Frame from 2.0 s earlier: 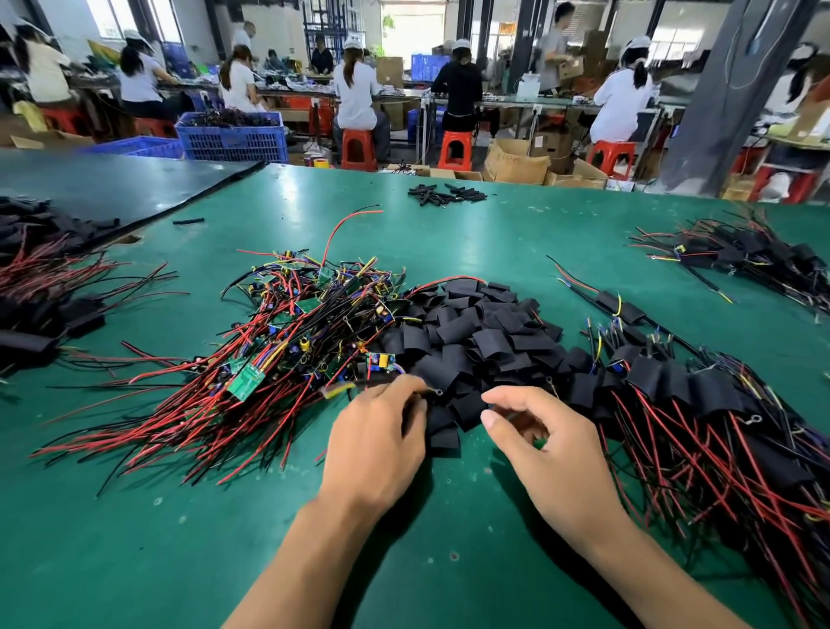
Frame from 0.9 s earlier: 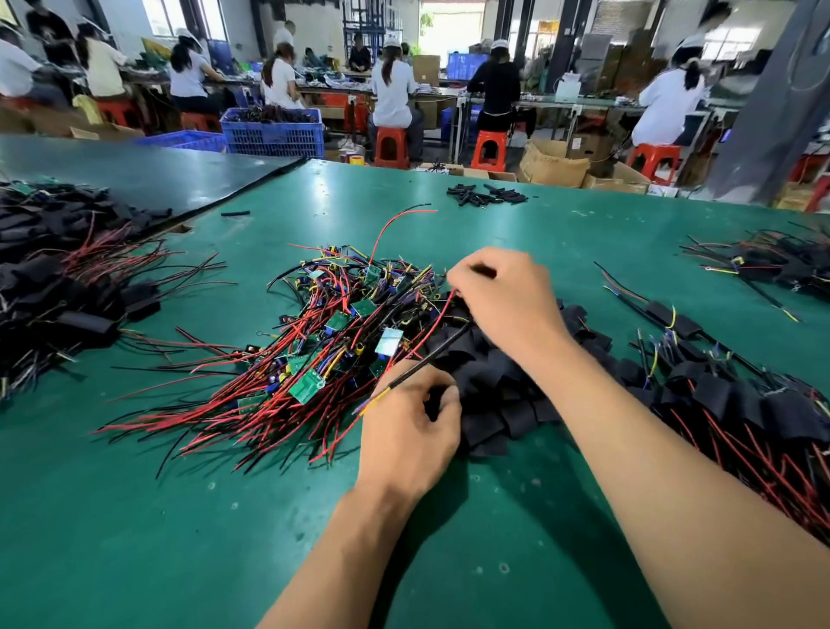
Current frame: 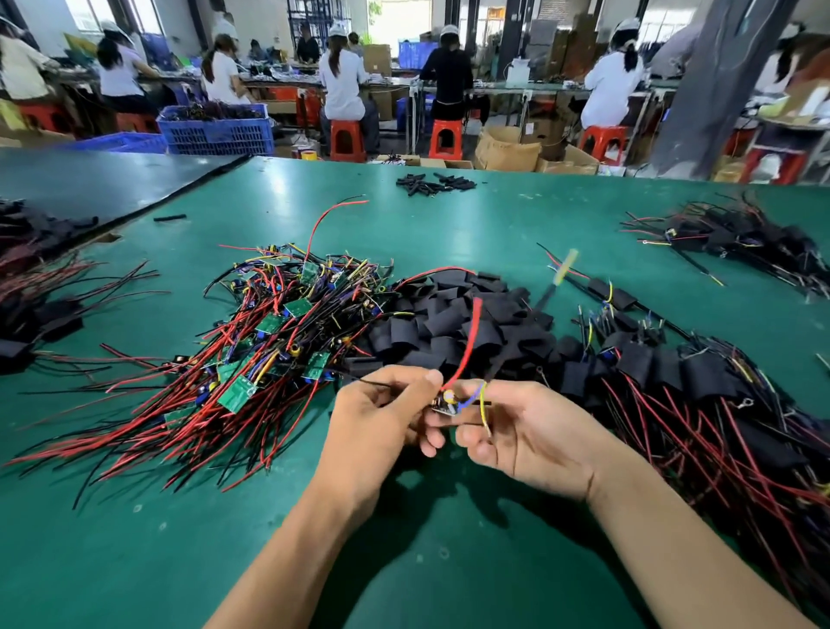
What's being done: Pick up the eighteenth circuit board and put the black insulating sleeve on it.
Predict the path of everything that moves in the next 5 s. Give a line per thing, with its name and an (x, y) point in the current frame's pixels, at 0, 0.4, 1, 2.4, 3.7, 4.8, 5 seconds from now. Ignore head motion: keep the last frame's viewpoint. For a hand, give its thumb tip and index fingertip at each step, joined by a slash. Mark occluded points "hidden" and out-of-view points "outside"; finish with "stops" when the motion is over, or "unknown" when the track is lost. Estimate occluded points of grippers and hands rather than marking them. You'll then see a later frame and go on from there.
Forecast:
small circuit board with wires: (445, 402) (448, 382) (465, 398) (388, 376) (347, 395) (358, 388) (357, 388)
black insulating sleeve: hidden hidden hidden hidden (465, 384) (509, 351) (521, 355)
left hand: (438, 376)/(443, 390) (443, 379)/(443, 390) (457, 390)/(461, 396) (382, 357)/(399, 372) (378, 378)/(379, 372) (376, 374)/(373, 366) (378, 374)/(374, 365)
right hand: (457, 395)/(434, 402) (452, 369)/(431, 373) (459, 384)/(448, 379) (473, 397)/(456, 360) (455, 384)/(450, 371) (520, 333)/(515, 344) (534, 325)/(518, 349)

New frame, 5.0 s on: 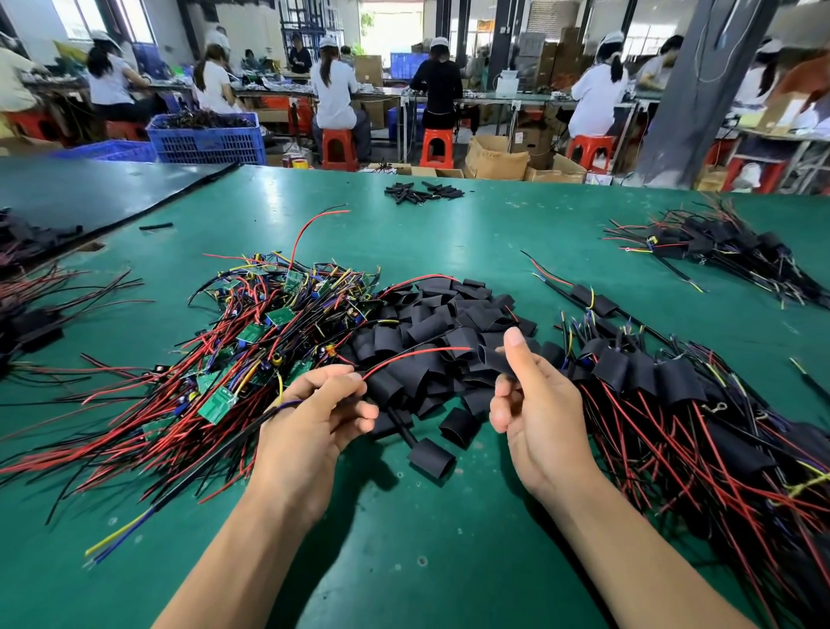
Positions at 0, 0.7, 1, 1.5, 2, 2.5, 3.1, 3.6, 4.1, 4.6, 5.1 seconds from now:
small circuit board with wires: (337, 397) (358, 396) (360, 396) (361, 401) (357, 404) (360, 405) (358, 395) (362, 399) (376, 405) (395, 414) (422, 417)
black insulating sleeve: (499, 362) (518, 366) (520, 365) (522, 367) (520, 377) (522, 374) (523, 374) (521, 374) (464, 390) (440, 414) (448, 411)
left hand: (359, 382)/(355, 374) (388, 394)/(384, 379) (389, 397)/(386, 381) (399, 410)/(392, 394) (392, 417)/(387, 406) (390, 411)/(391, 404) (387, 396)/(389, 385) (391, 397)/(395, 389) (409, 399)/(402, 392) (397, 359)/(416, 400) (425, 391)/(431, 413)
right hand: (511, 333)/(497, 355) (542, 325)/(517, 359) (551, 324)/(522, 358) (552, 319)/(521, 365) (548, 319)/(520, 371) (553, 321)/(526, 381) (555, 322)/(520, 362) (554, 323)/(516, 351) (467, 342)/(484, 388) (436, 364)/(448, 398) (446, 357)/(463, 401)

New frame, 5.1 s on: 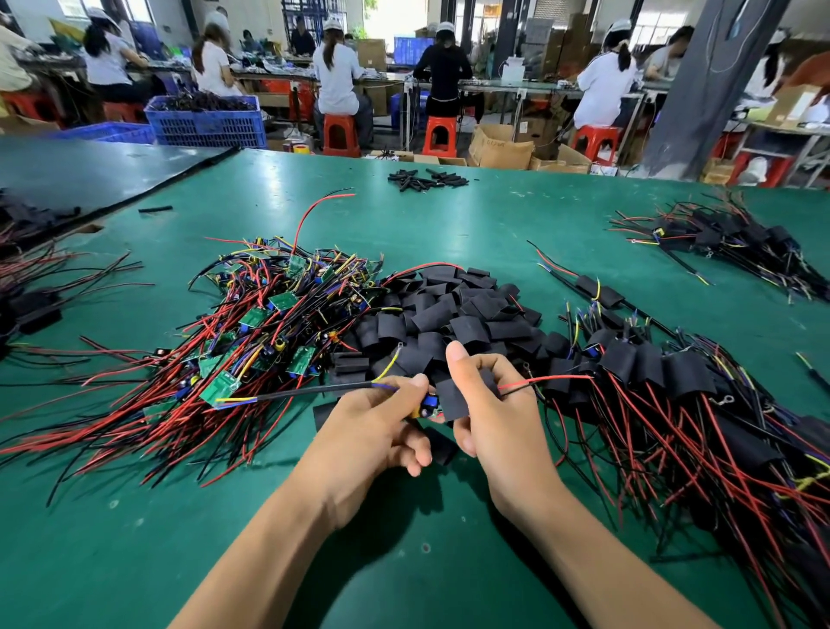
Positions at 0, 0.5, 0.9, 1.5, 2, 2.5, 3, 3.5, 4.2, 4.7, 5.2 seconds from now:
small circuit board with wires: (427, 405) (416, 407) (396, 381) (405, 362) (396, 362) (399, 363) (402, 370) (396, 371) (391, 374) (386, 373) (390, 379)
black insulating sleeve: (454, 398) (448, 388) (431, 373) (442, 354) (436, 363) (430, 367) (428, 371) (423, 369) (421, 372) stops
left hand: (431, 378)/(436, 401) (429, 388)/(434, 399) (392, 356)/(410, 384) (395, 365)/(404, 374) (389, 352)/(396, 376) (392, 361)/(397, 375) (398, 382)/(401, 370) (386, 372)/(396, 363) (381, 365)/(397, 363) (380, 358)/(385, 367) (386, 361)/(395, 374)
right hand: (453, 344)/(469, 389) (459, 336)/(439, 371) (453, 342)/(435, 361) (462, 355)/(450, 362) (448, 364)/(444, 371) (444, 366)/(433, 366) (443, 374)/(431, 378) (432, 379)/(426, 351) (436, 382)/(421, 348) (430, 382)/(424, 353) (430, 381)/(415, 354)

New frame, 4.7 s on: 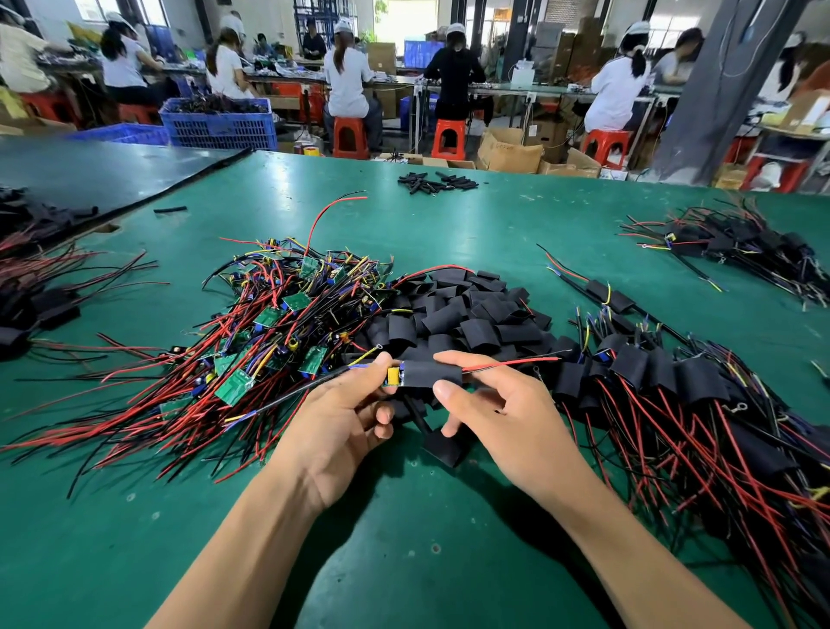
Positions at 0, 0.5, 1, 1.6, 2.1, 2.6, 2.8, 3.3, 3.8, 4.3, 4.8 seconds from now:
small circuit board with wires: (398, 375) (402, 381) (409, 375) (431, 374) (437, 378) (421, 367) (419, 370) (424, 375) (430, 384) (430, 397) (416, 371)
black insulating sleeve: (431, 375) (435, 380) (434, 378) (455, 377) (460, 379) (449, 366) (447, 366) (450, 370) (456, 378) (456, 392) (445, 369)
left hand: (393, 359)/(397, 369) (399, 363)/(407, 376) (402, 356)/(431, 371) (425, 361)/(430, 394) (442, 376)/(445, 395) (414, 377)/(416, 367) (409, 376)/(412, 373) (410, 377)/(420, 385) (416, 380)/(428, 387) (418, 394)/(426, 398) (408, 369)/(434, 379)
right hand: (442, 384)/(436, 355) (443, 383)/(427, 356) (449, 360)/(427, 374) (472, 350)/(456, 391) (472, 360)/(421, 370) (457, 381)/(445, 342) (455, 383)/(441, 344) (471, 353)/(445, 340) (472, 356)/(467, 360) (463, 372)/(461, 373) (437, 381)/(437, 358)

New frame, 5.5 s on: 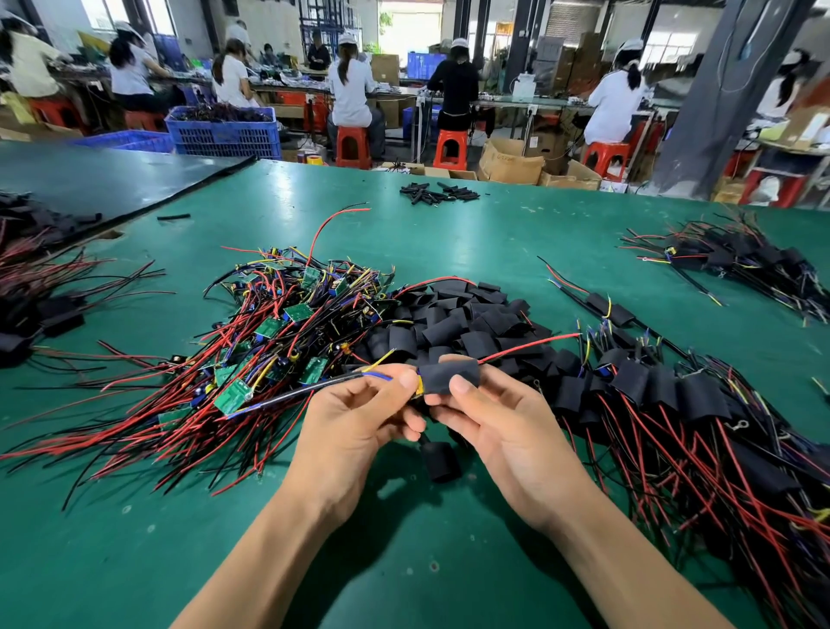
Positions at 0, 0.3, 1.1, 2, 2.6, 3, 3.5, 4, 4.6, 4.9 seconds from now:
small circuit board with wires: (423, 381) (425, 378) (424, 380) (413, 392) (431, 399) (436, 396) (438, 397) (444, 393) (460, 394) (453, 391)
black insulating sleeve: (449, 377) (454, 374) (449, 380) (440, 389) (454, 394) (453, 392) (453, 395) (458, 392) (473, 395) (465, 393)
left hand: (411, 384)/(423, 384) (412, 384)/(422, 377) (416, 380)/(420, 382) (407, 397)/(428, 398) (427, 401)/(437, 389) (428, 394)/(438, 378) (439, 401)/(448, 380) (436, 404)/(447, 390) (454, 404)/(465, 401) (450, 397)/(461, 408)
right hand: (448, 386)/(434, 371) (455, 383)/(441, 360) (446, 388)/(434, 377) (437, 408)/(432, 375) (441, 383)/(434, 355) (448, 380)/(435, 358) (458, 373)/(435, 375) (465, 367)/(452, 367) (468, 360)/(439, 390) (462, 361)/(454, 407)

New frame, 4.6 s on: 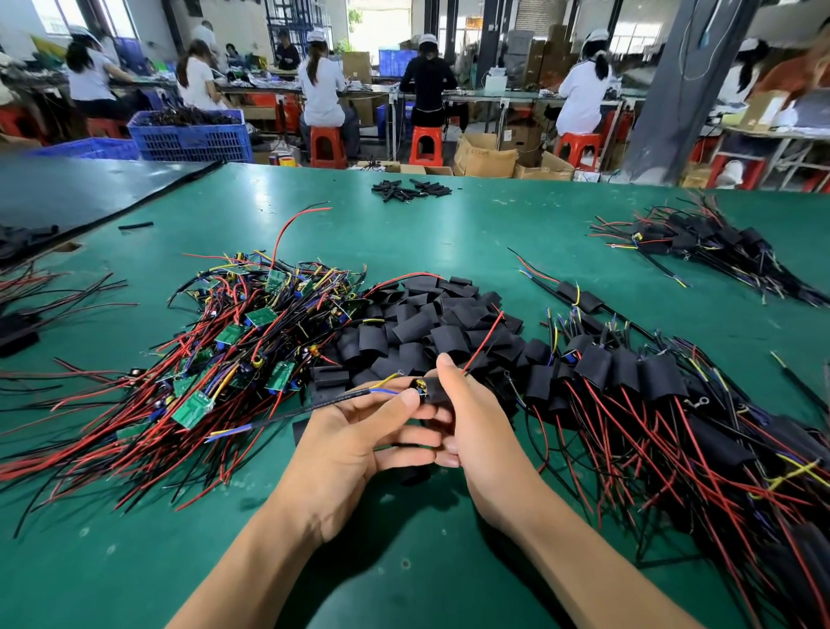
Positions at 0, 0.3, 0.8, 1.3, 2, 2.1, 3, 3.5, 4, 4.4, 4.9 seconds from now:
small circuit board with wires: (425, 390) (418, 388) (406, 378) (408, 386) (406, 395) (406, 396) (401, 392) (388, 391) (390, 389) (382, 389) (379, 391)
black insulating sleeve: (440, 390) (431, 389) (420, 383) (432, 386) (426, 393) (426, 393) (419, 394) (409, 396) (409, 400) (401, 401) (397, 403)
left hand: (418, 400)/(430, 396) (414, 393)/(426, 404) (405, 381)/(415, 405) (411, 388)/(407, 403) (395, 400)/(397, 398) (395, 403)/(395, 398) (401, 399)/(392, 393) (398, 396)/(401, 394) (396, 394)/(395, 391) stops
right hand: (434, 356)/(405, 387) (428, 356)/(420, 403) (422, 365)/(431, 399) (414, 374)/(409, 396) (406, 381)/(410, 413) (405, 383)/(411, 416) (414, 377)/(415, 416) (405, 382)/(400, 410) (409, 382)/(393, 406) (402, 387)/(390, 410) (400, 388)/(385, 406)

